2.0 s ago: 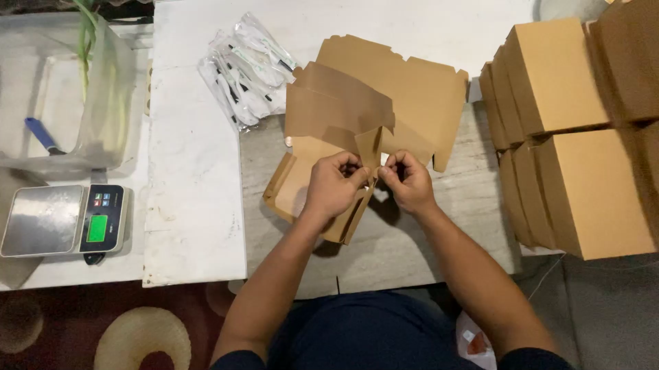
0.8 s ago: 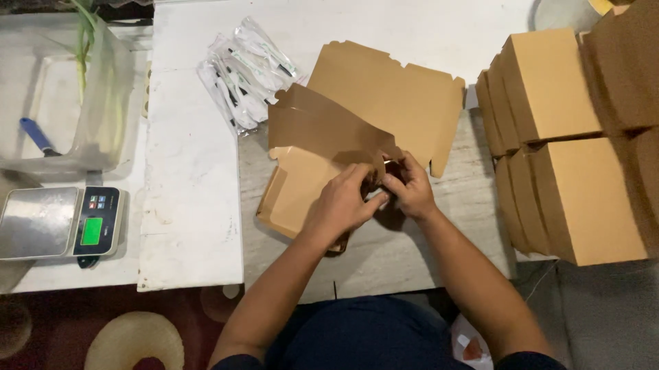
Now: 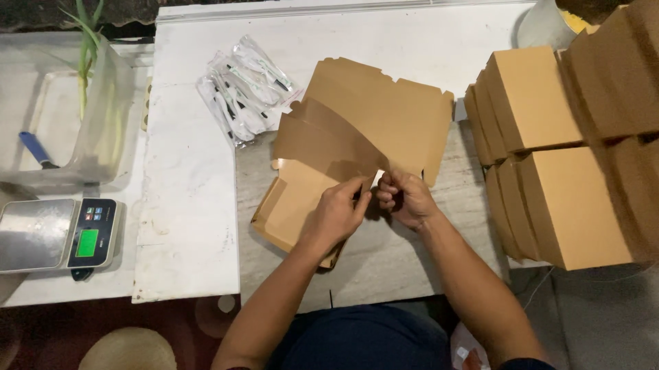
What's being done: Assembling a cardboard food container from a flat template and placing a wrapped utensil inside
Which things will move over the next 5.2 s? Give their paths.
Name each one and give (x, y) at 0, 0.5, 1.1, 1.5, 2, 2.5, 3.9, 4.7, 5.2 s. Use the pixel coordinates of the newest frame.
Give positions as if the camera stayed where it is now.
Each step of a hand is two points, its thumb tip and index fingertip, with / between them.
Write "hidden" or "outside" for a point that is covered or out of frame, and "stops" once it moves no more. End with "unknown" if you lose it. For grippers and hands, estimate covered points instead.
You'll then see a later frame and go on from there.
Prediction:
brown cardboard clamshell food box: (319, 175) (322, 176) (324, 179) (323, 178) (321, 168) (327, 167) (328, 153) (311, 166) (330, 152)
left hand: (369, 192)/(368, 185) (368, 188)/(368, 187) (371, 194)/(373, 194) (371, 192)/(367, 185) (370, 197)/(374, 186) (370, 195)/(375, 189) (328, 221)/(332, 216) (359, 163)/(357, 156) (369, 173)/(364, 169)
right hand: (391, 170)/(388, 181) (387, 174)/(391, 177) (387, 177)/(394, 180) (380, 180)/(390, 185) (372, 188)/(389, 157) (372, 191)/(377, 180) (387, 174)/(406, 148) (375, 193)/(380, 173) (385, 195)/(392, 187)

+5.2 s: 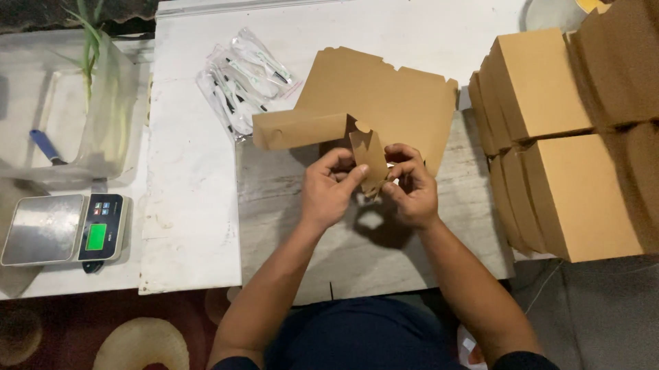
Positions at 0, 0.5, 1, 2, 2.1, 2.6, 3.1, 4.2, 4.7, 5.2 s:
brown cardboard clamshell food box: (327, 144) (326, 153) (329, 158) (348, 149) (349, 148) (349, 150) (350, 151) (344, 153) (333, 159) (326, 165)
left hand: (367, 164)/(362, 160) (370, 172)/(364, 172) (379, 172)/(369, 192) (376, 185)/(376, 173) (379, 179)/(380, 172) (381, 177)/(383, 172) (386, 184)/(380, 177) (385, 186)/(378, 171) (381, 175)/(379, 165) (375, 190)/(378, 177)
right hand: (384, 186)/(391, 178) (384, 185)/(399, 185) (378, 186)/(396, 175) (402, 178)/(407, 172) (400, 175)/(408, 171) (397, 176)/(409, 172) (392, 176)/(404, 166) (390, 172)/(399, 146) (387, 168)/(383, 158) (377, 175)/(377, 160)

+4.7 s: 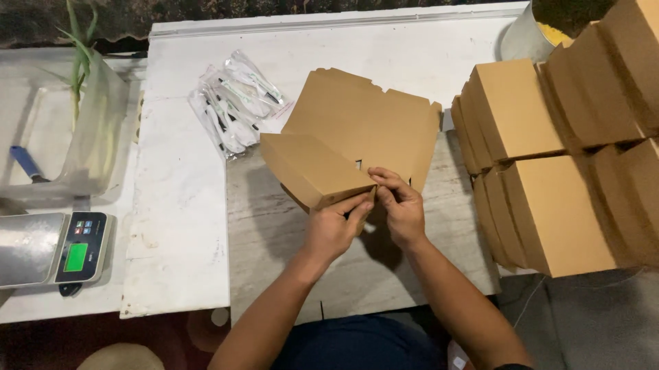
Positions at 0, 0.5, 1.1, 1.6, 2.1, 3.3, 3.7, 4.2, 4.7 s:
brown cardboard clamshell food box: (324, 177) (318, 183) (331, 183) (327, 199) (327, 202) (333, 197) stops
left hand: (372, 193)/(370, 184) (366, 208)/(369, 195) (319, 187)/(277, 175) (291, 163)/(275, 154) (291, 175)/(263, 147) (291, 161)/(292, 155) (288, 162)/(290, 159) (283, 159)/(284, 153) (280, 156)/(285, 153)
right hand: (377, 186)/(373, 176) (367, 193)/(368, 178) (379, 183)/(373, 175) (386, 190)/(371, 171) (362, 211)/(375, 175) (376, 193)/(399, 155) (381, 189)/(384, 164) (376, 193)/(388, 158) (375, 192)/(379, 164)

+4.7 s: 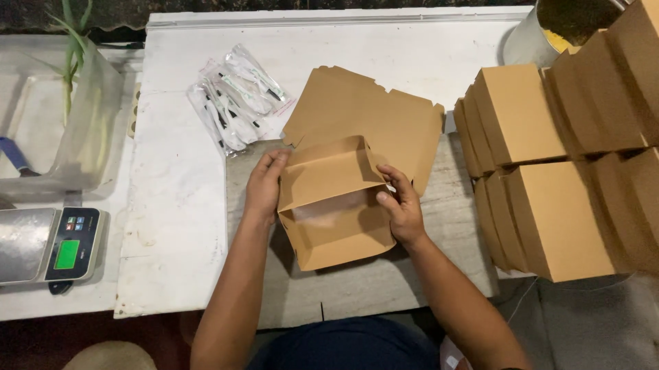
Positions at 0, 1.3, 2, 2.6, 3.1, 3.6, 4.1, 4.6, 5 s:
brown cardboard clamshell food box: (335, 199) (345, 178) (342, 176) stops
left hand: (281, 155)/(286, 152) (297, 169)/(295, 161) (309, 181)/(303, 167) (300, 180)/(290, 167) (295, 177)/(287, 166) (243, 168)/(240, 161) (207, 165)/(211, 164) (214, 168)/(216, 169) (212, 167)/(216, 169)
right hand: (377, 194)/(381, 166) (394, 179)/(400, 155) (390, 180)/(396, 161) (389, 180)/(398, 161) (405, 177)/(418, 160) (408, 178)/(420, 169) (279, 148)/(280, 133) (239, 137)/(253, 109) (248, 131)/(259, 126)

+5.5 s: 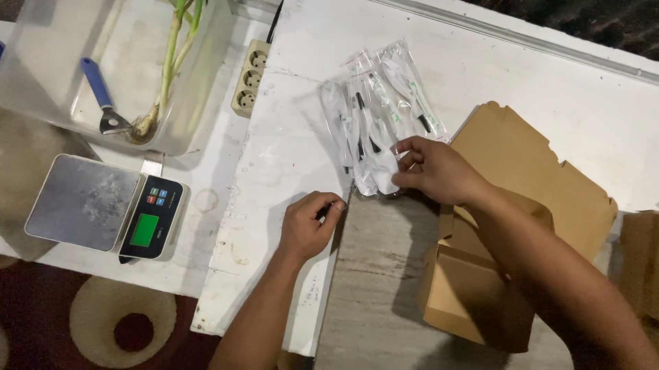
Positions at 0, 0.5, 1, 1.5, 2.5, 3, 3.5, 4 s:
plastic-wrapped spoon with napkin: (374, 142) (407, 150) (468, 280) (503, 331) (480, 313) (512, 336) (517, 331) (521, 330)
left hand: (339, 203)/(341, 205) (336, 201)/(338, 202) (466, 310)/(467, 274) (509, 343)/(501, 324) (484, 317)/(470, 299) (500, 327)/(490, 295) (473, 310)/(472, 291) (477, 325)/(475, 315)
right hand: (395, 182)/(396, 155) (421, 197)/(426, 182) (473, 303)/(480, 293) (510, 351)/(510, 337) (520, 347)/(515, 317) (526, 333)/(525, 313) (554, 327)/(553, 309) (563, 320)/(554, 308)

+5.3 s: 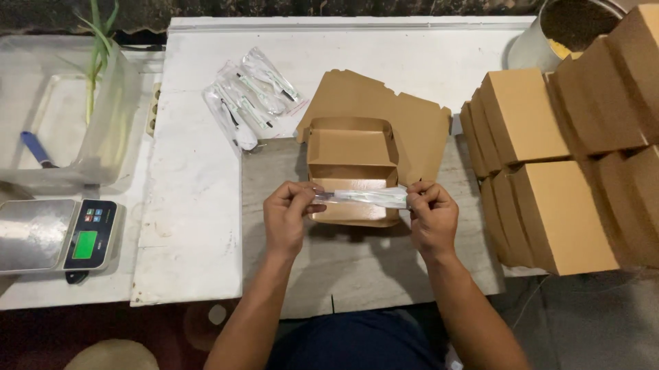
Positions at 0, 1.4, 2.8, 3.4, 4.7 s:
brown cardboard clamshell food box: (353, 169) (353, 169) (351, 168) (343, 170) (371, 194)
plastic-wrapped spoon with napkin: (362, 197) (367, 194) (348, 194) (355, 196) hidden
left hand: (312, 191)/(311, 201) (337, 210)/(337, 202) (318, 142)/(299, 134) (299, 187)/(284, 141) (333, 242)/(362, 217)
right hand: (408, 194)/(419, 206) (416, 181)/(424, 174) (378, 245)/(406, 182) (397, 207)/(403, 183) (392, 208)/(395, 199)

